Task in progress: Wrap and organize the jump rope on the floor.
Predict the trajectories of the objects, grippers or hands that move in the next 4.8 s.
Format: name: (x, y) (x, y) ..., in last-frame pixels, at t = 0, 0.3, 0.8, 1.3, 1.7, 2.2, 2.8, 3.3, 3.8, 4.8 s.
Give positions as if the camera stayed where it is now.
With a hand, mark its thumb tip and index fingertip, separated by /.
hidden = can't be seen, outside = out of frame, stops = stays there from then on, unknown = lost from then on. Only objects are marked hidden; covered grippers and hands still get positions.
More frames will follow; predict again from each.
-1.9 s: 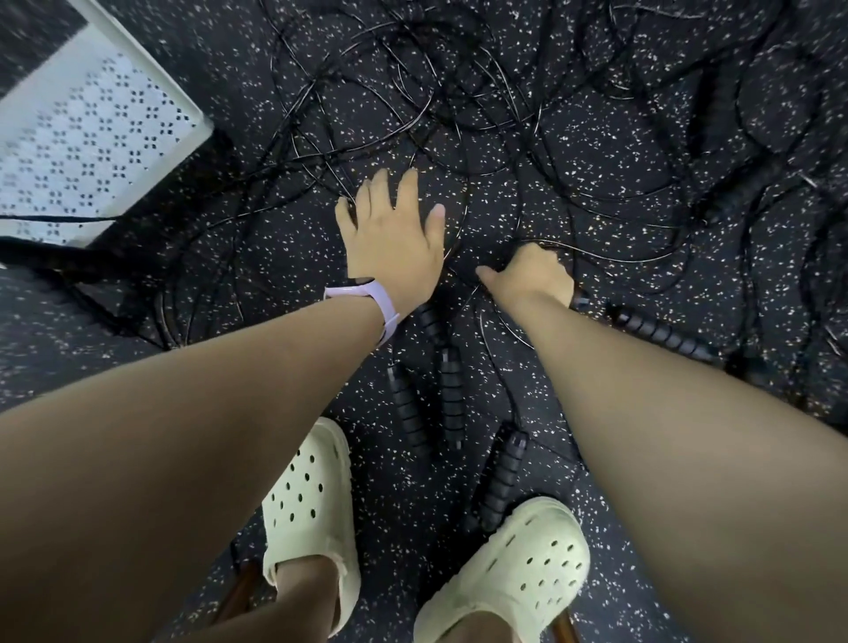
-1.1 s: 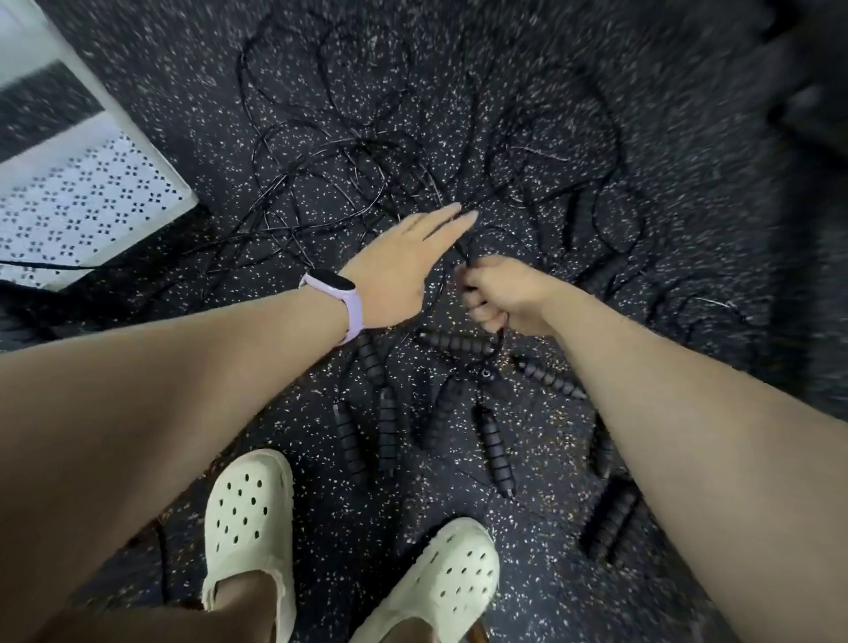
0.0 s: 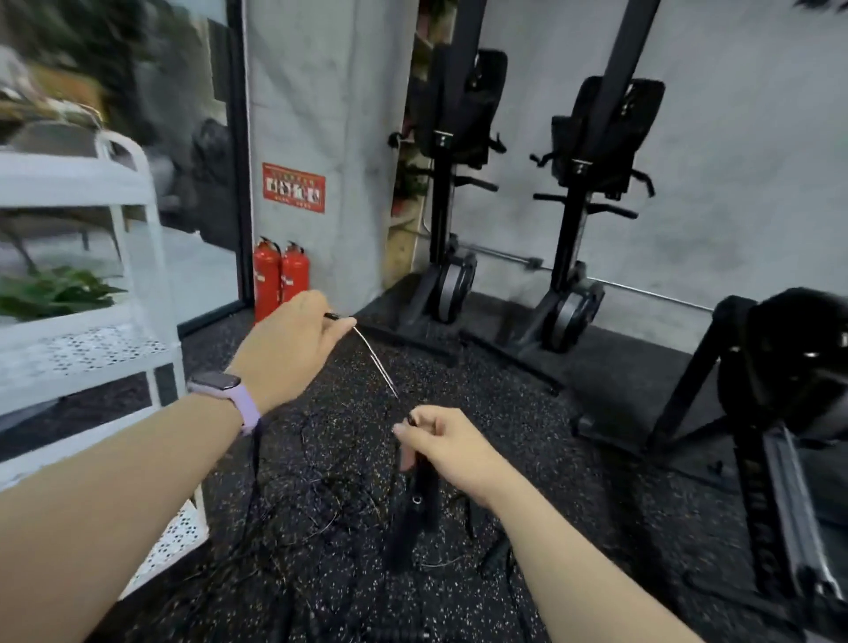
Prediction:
black jump rope with foam handles: (413, 504) (437, 524) (432, 546) (384, 501) (385, 457) (396, 483) (411, 475) (418, 476) (404, 461) (406, 442)
left hand: (352, 318)/(322, 331) (349, 376)/(340, 380) (413, 447)/(381, 477) (385, 394)/(353, 421) (381, 368)/(363, 405) (384, 405)/(367, 396) (405, 444)/(416, 461) (390, 410)/(410, 400) (342, 388)/(360, 424) (384, 448)/(369, 460)
right hand: (396, 425)/(409, 455) (407, 426)/(410, 453) (390, 492)/(403, 512) (381, 478)/(375, 476) (350, 465)/(361, 448) (387, 441)/(389, 458) (398, 439)/(380, 454) (384, 461)/(378, 466) (415, 452)/(369, 458) (406, 472)/(407, 460)

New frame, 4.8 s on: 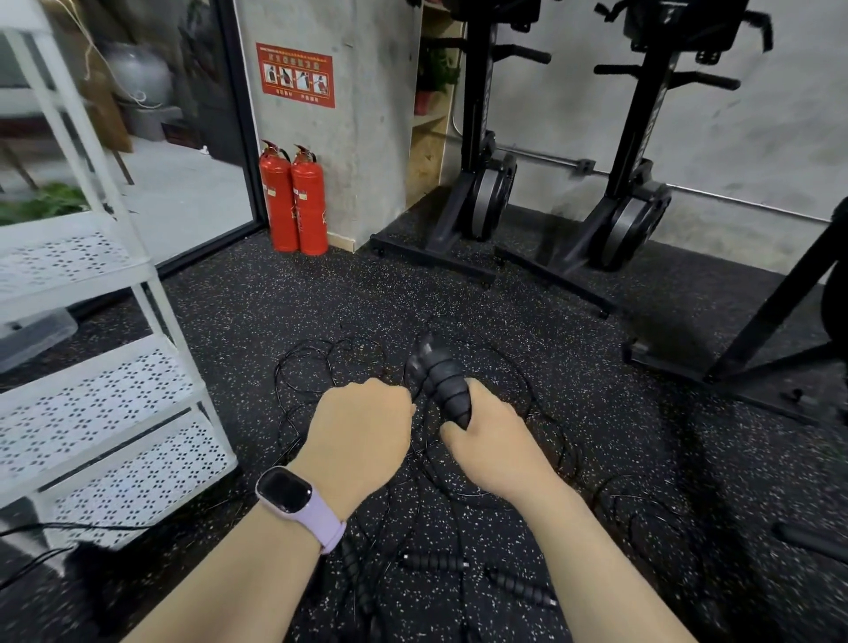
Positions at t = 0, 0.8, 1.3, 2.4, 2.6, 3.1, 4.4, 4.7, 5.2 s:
black jump rope with foam handles: (444, 384) (388, 520) (425, 430) (432, 481) (407, 532) (481, 391) (442, 466) (465, 368) (483, 399)
left hand: (414, 393)/(395, 406) (429, 411)/(378, 438) (418, 417)/(413, 430) (452, 454)/(373, 454) (453, 422)/(385, 457) (437, 403)/(425, 461) (429, 403)/(420, 443) (427, 392)/(417, 438) (421, 397)/(392, 412)
right hand: (445, 423)/(445, 407) (427, 558)/(423, 539) (426, 497)/(401, 477) (468, 495)/(424, 478) (454, 562)/(423, 539) (471, 458)/(446, 434) (467, 417)/(454, 460) (511, 366)/(464, 374) (504, 379)/(518, 416)

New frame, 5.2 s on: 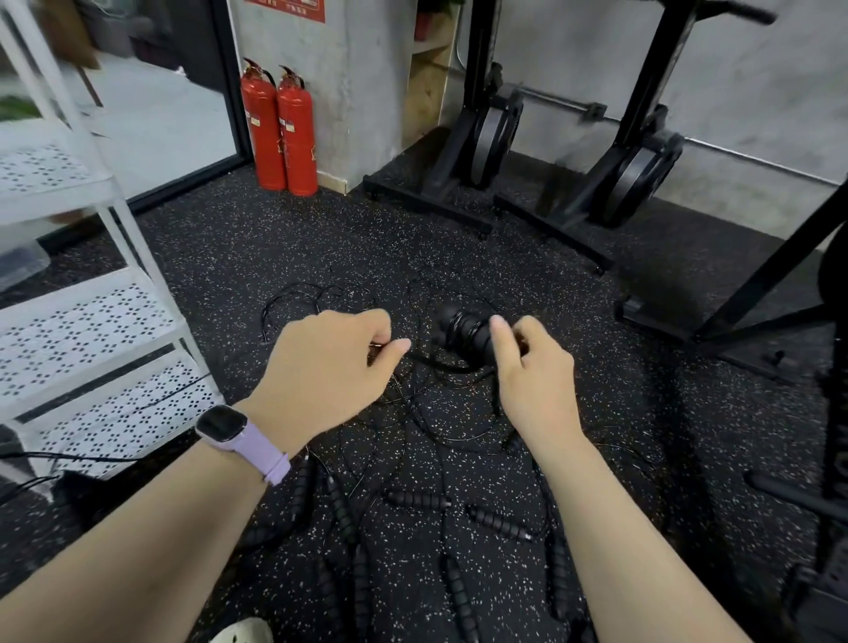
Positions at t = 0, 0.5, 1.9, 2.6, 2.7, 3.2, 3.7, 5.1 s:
black jump rope with foam handles: (474, 338) (403, 430) (437, 404) (450, 365) (440, 400) (462, 399) (470, 354) (490, 423)
left hand: (409, 333)/(378, 348) (396, 317)/(368, 349) (421, 343)/(403, 385) (403, 387)/(386, 392) (413, 405)/(392, 406) (428, 351)/(432, 386) (425, 382)/(402, 391) (461, 367)/(464, 408)
right hand: (498, 319)/(510, 358) (434, 345)/(453, 403) (468, 350)/(464, 373) (483, 332)/(490, 365) (449, 359)/(468, 382) (478, 351)/(467, 367) (508, 332)/(500, 361) (501, 312)/(449, 330)

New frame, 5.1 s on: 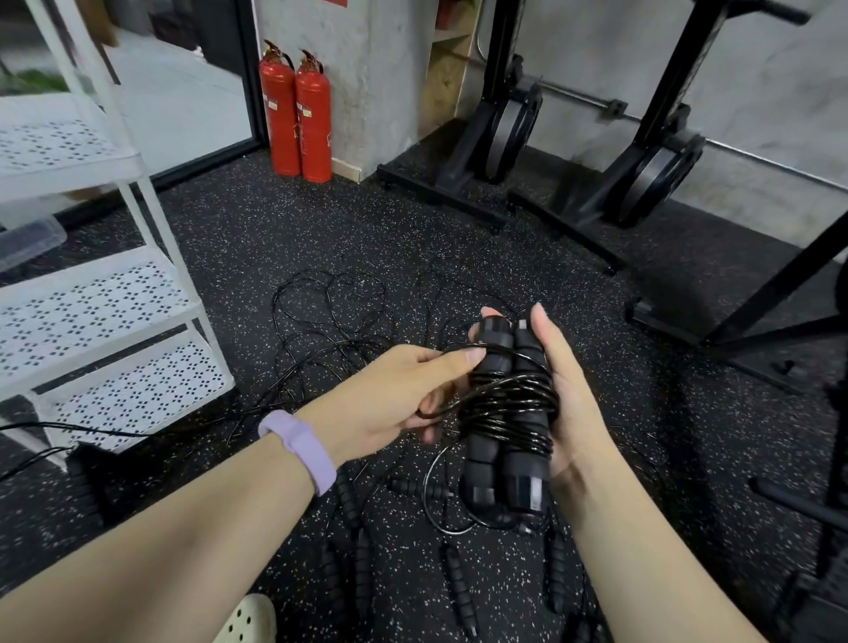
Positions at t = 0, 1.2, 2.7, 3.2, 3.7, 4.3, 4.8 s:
black jump rope with foam handles: (507, 414) (454, 374) (509, 333) (501, 343) (482, 351) (397, 385) (344, 451)
left hand: (483, 357)/(480, 399) (447, 312)/(419, 378) (457, 345)/(436, 384) (423, 314)/(436, 310) (451, 337)/(469, 347) (371, 237)/(409, 240) (345, 271)/(366, 279)
right hand: (524, 305)/(470, 321) (409, 394)/(444, 314) (489, 359)/(529, 290) (498, 379)/(510, 293) (487, 391)/(511, 311) (417, 413)/(425, 317) (398, 461)/(360, 408)

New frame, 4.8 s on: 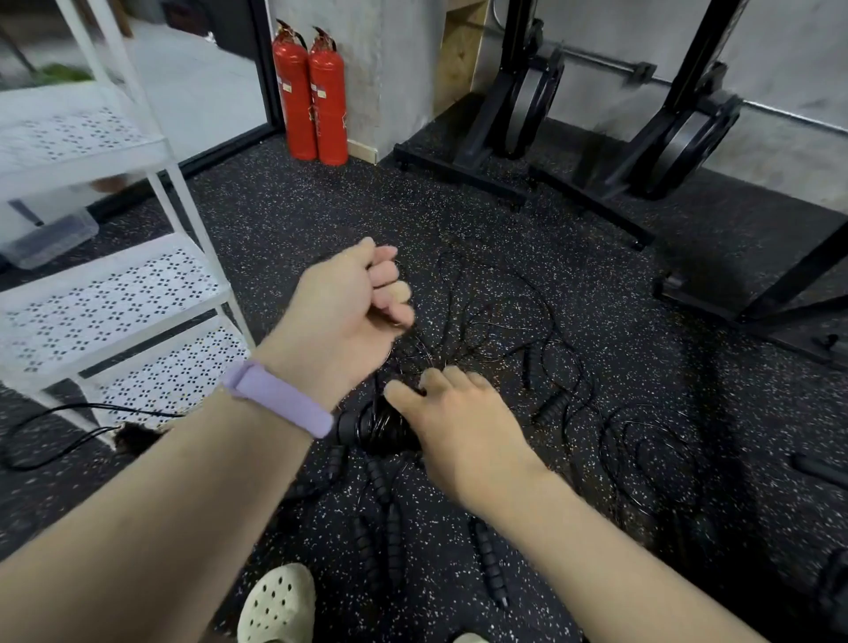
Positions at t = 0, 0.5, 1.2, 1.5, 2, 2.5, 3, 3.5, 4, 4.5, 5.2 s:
black jump rope with foam handles: (382, 424) (446, 371) (385, 445) (415, 422) (447, 317) (553, 311) (561, 306) (574, 301) (568, 302) (576, 301) (580, 304)
left hand: (377, 245)/(399, 252) (387, 238)/(383, 246) (350, 242)/(347, 219) (445, 250)/(471, 245) (502, 279)/(544, 300) (510, 321)/(524, 334) (508, 309)/(510, 337) (531, 341)/(528, 361) (516, 361)/(524, 365) (520, 345)/(524, 329) (517, 340)/(529, 305)
right hand: (433, 435)/(394, 383) (449, 401)/(467, 351) (429, 464)/(400, 413) (419, 454)/(431, 405) (468, 363)/(467, 362) (533, 354)/(519, 339) (546, 345)/(506, 324) (568, 290)/(523, 299) (568, 287)/(515, 306) (591, 285)/(532, 305) (597, 291)/(538, 306)

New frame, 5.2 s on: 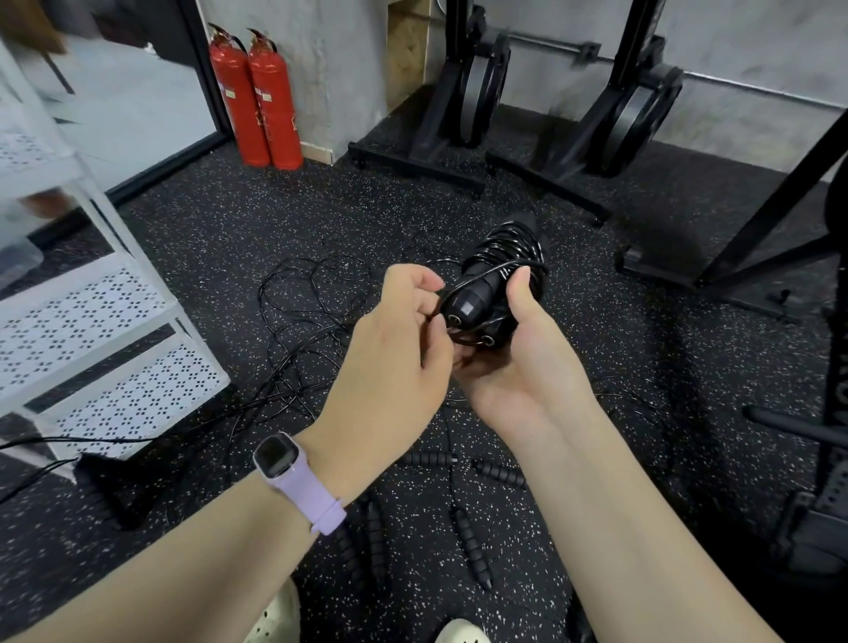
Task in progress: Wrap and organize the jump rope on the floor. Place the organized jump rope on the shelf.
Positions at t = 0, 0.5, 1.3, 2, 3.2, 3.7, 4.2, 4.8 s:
black jump rope with foam handles: (494, 281) (476, 281) (469, 280) (425, 275) outside outside outside outside
left hand: (436, 323)/(441, 287) (426, 306)/(449, 283) (421, 290)/(437, 229) (412, 316)/(409, 305) outside outside outside (197, 278)/(190, 273)
right hand: (512, 267)/(459, 288) (503, 268)/(448, 284) (483, 262)/(429, 290) (423, 290)/(403, 300) outside outside outside (218, 260)/(215, 257)

